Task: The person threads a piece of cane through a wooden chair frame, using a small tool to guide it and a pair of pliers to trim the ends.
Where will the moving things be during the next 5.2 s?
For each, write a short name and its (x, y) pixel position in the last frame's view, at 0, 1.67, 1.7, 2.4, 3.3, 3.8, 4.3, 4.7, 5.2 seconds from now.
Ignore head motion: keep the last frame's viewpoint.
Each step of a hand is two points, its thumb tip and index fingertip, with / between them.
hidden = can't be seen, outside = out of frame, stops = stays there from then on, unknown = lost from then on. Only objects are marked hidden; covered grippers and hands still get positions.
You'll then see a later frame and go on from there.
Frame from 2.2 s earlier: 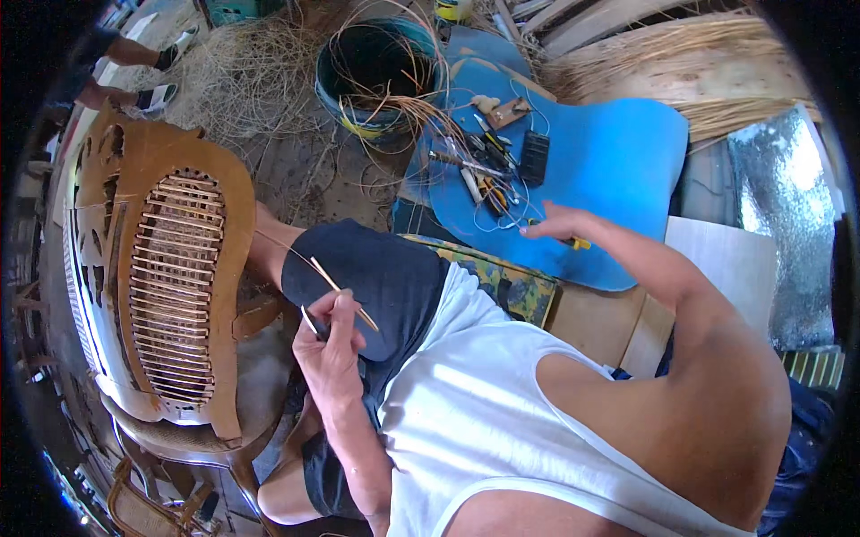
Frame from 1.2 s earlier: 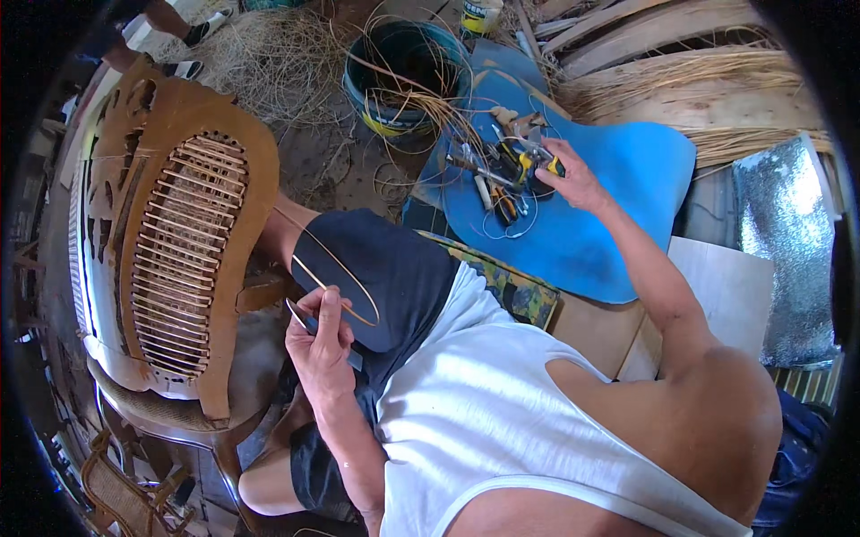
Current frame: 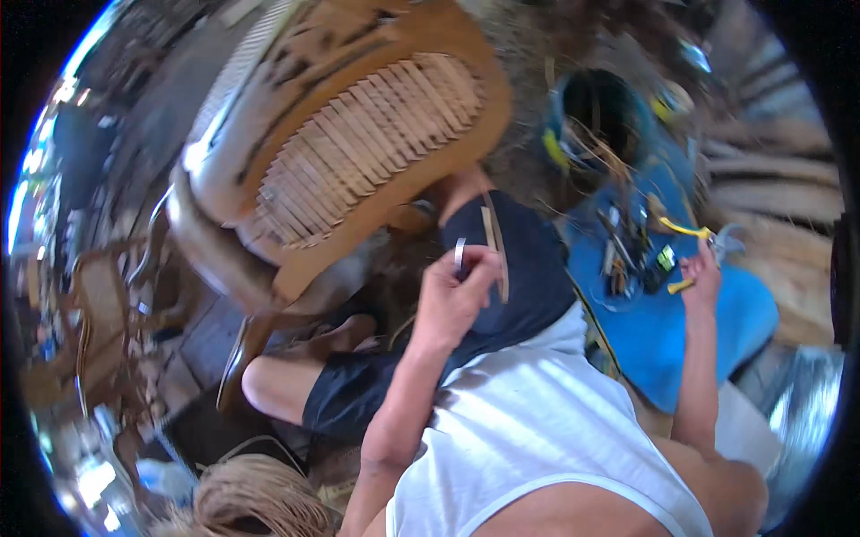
thin cane strip: (499, 248) (521, 273) (527, 267) (437, 220) (483, 251) (458, 246) (382, 184) stops
small metal knife blade: (460, 255) (422, 256) (418, 252) (358, 258) (433, 291) (426, 266) (278, 261) (282, 268) (287, 266)
yellow-handled pliers: (701, 248) (593, 264) (602, 268) (626, 301) (601, 294) stops
left hand: (496, 259)/(496, 262) (459, 257)/(458, 256) (458, 253)/(454, 250) (394, 238)/(395, 234) (456, 279)/(455, 276) (446, 256)/(444, 256) (286, 250)/(285, 260) stops
right hand: (703, 239)/(700, 231) (582, 259)/(577, 270) (590, 265)/(591, 274) (609, 305)/(628, 289) (510, 232)/(508, 228) (473, 245)/(473, 238) (496, 107)/(508, 110) (488, 108)/(503, 106) (488, 108)/(503, 108)

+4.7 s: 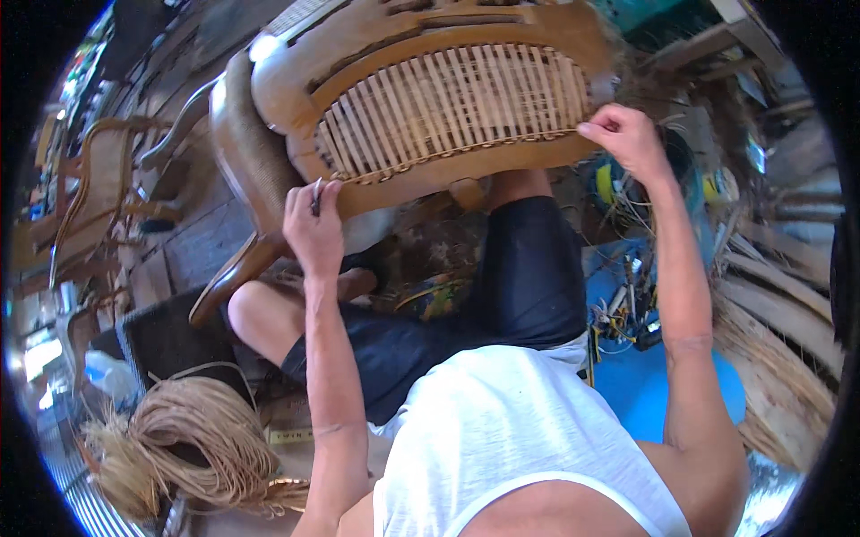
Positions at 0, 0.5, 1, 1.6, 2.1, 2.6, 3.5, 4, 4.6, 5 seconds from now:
carved wooden chair with cane panels: (403, 107) (403, 107) (403, 107) (403, 107) (403, 107) (403, 107) (390, 75) (398, 71) stops
thin cane strip: (457, 153) (456, 150) (465, 142) (463, 145) (534, 216) (537, 215) (619, 24) (630, 35) stops
small metal knife blade: (317, 196) (324, 195) (322, 195) (318, 197) (482, 228) (490, 239) (233, 235) (232, 241) stops
left hand: (333, 185)/(326, 187) (336, 182)/(325, 188) (336, 181)/(326, 186) (332, 181)/(322, 189) (498, 226)/(487, 226) (511, 241)/(501, 230) (232, 231)/(233, 240) stops
right hand: (583, 126)/(594, 130) (583, 126)/(593, 131) (581, 124)/(592, 129) (576, 123)/(590, 131) (580, 186)/(580, 168) (564, 219)/(561, 211) (621, 36)/(622, 38) (631, 49)/(630, 49) stops

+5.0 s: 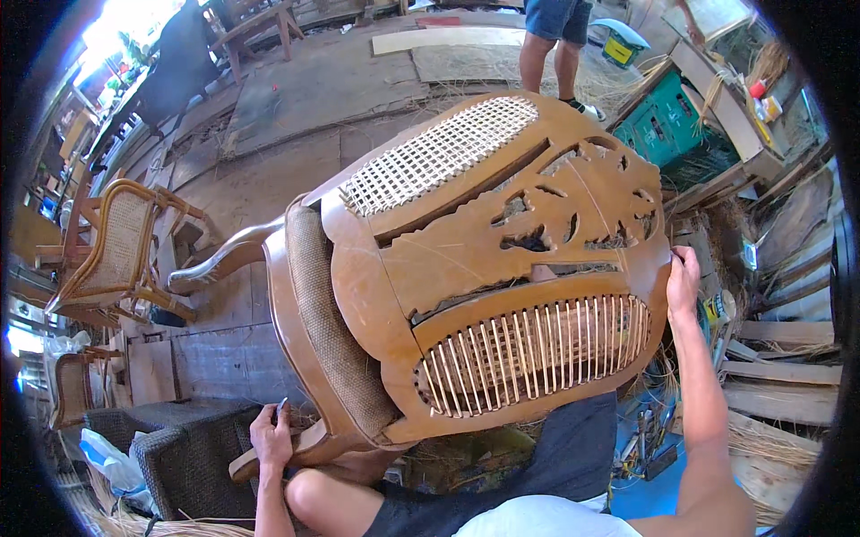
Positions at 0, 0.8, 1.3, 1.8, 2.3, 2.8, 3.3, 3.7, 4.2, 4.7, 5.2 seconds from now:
thin cane strip: (671, 239) (666, 242) (664, 244) (657, 242) (654, 235) (656, 343) (656, 367) (688, 307) (670, 234) (684, 174) (632, 130)
small metal knife blade: (281, 408) (281, 407) (275, 404) (349, 399) (486, 376) (598, 383) (578, 384) (476, 433) (297, 404) (263, 363) (278, 355)
left hand: (285, 406)/(282, 410) (284, 406)/(280, 406) (279, 401)/(277, 405) (252, 395)/(250, 394) (487, 389)/(479, 386) (594, 390)/(585, 386) (577, 393)/(564, 389) (476, 442)/(471, 437) (299, 411)/(301, 412) (260, 367)/(278, 372) (271, 351)/(290, 351)
right hand: (672, 253)/(670, 251) (674, 250)/(669, 245) (663, 246)/(659, 243) (659, 245)/(656, 242) (659, 239)/(657, 235) (663, 354)/(660, 353) (660, 379)/(658, 377) (689, 318)/(686, 319) (673, 246)/(670, 248) (685, 184)/(680, 188) (640, 141)/(639, 148)

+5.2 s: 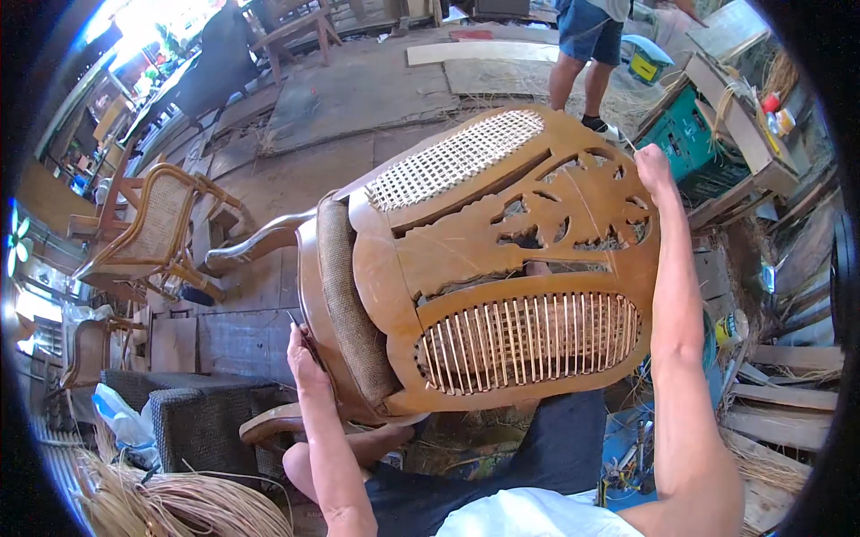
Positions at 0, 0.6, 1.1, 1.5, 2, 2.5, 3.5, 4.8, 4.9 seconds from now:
thin cane strip: (630, 142) (658, 174) (662, 179) (660, 182) (661, 182) (663, 184) stops
right hand: (638, 152)/(638, 160) (662, 184)/(660, 192) (666, 189)/(664, 197) (665, 190)/(662, 199) (665, 191)/(663, 199) (667, 193)/(665, 200) stops

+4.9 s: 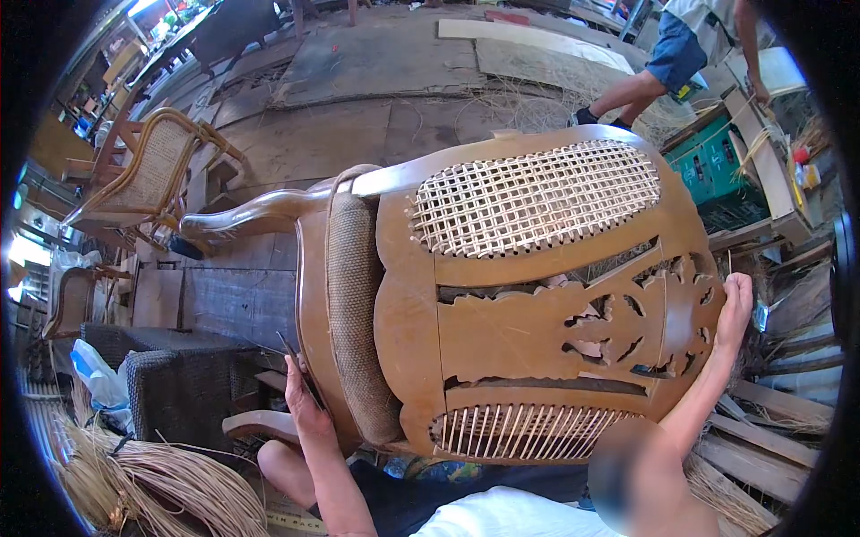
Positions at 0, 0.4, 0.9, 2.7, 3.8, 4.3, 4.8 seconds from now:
carved wooden chair with cane panels: (497, 295) (498, 295) (497, 295) (502, 293) (495, 301) (487, 282) (490, 317)
thin cane strip: (731, 264) (730, 264) (729, 264) (728, 260) (713, 237) (706, 227) hidden
small metal knife blade: (296, 360) (294, 356) (291, 354) (294, 351) (285, 329) (390, 390) (530, 506)
left hand: (286, 358)/(303, 363) (285, 357)/(302, 367) (284, 362)/(303, 352) (285, 354)/(303, 358) (281, 330)/(305, 332) (401, 407)/(415, 393) (524, 515)/(513, 512)
right hand: (733, 278)/(729, 283) (732, 276)/(729, 283) (732, 277)/(727, 282) (733, 273)/(727, 277) (719, 246)/(718, 247) (706, 238)/(708, 239) (737, 328)/(733, 321)

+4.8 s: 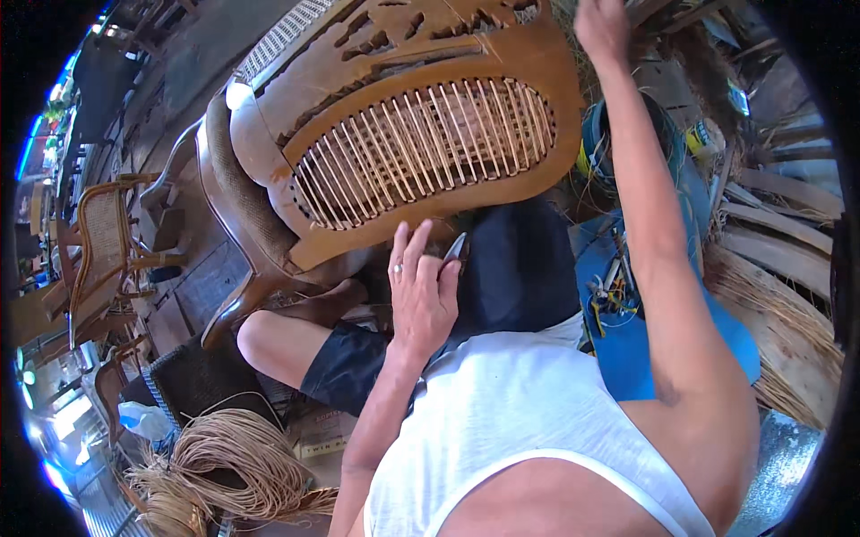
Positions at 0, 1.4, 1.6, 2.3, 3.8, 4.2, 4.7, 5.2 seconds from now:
thin cane strip: hidden (431, 257) (417, 300) (523, 239) (587, 146) (571, 155) (579, 150) (569, 155)
small metal knife blade: (454, 250) (320, 293) (393, 274) (388, 270) (502, 153) (495, 175) (511, 156) (520, 153)
left hand: (452, 263)/(439, 264) (351, 282)/(360, 287) (418, 278)/(419, 279) (422, 271)/(424, 274) (491, 159)/(480, 160) (486, 181)/(476, 183) (505, 158)/(490, 156) (508, 157)/(495, 153)
right hand: outside (500, 219)/(497, 201) (449, 330)/(420, 311) (445, 295)/(442, 267) (598, 155)/(599, 155) (584, 163)/(586, 164) (585, 159)/(591, 160) (578, 163)/(584, 162)

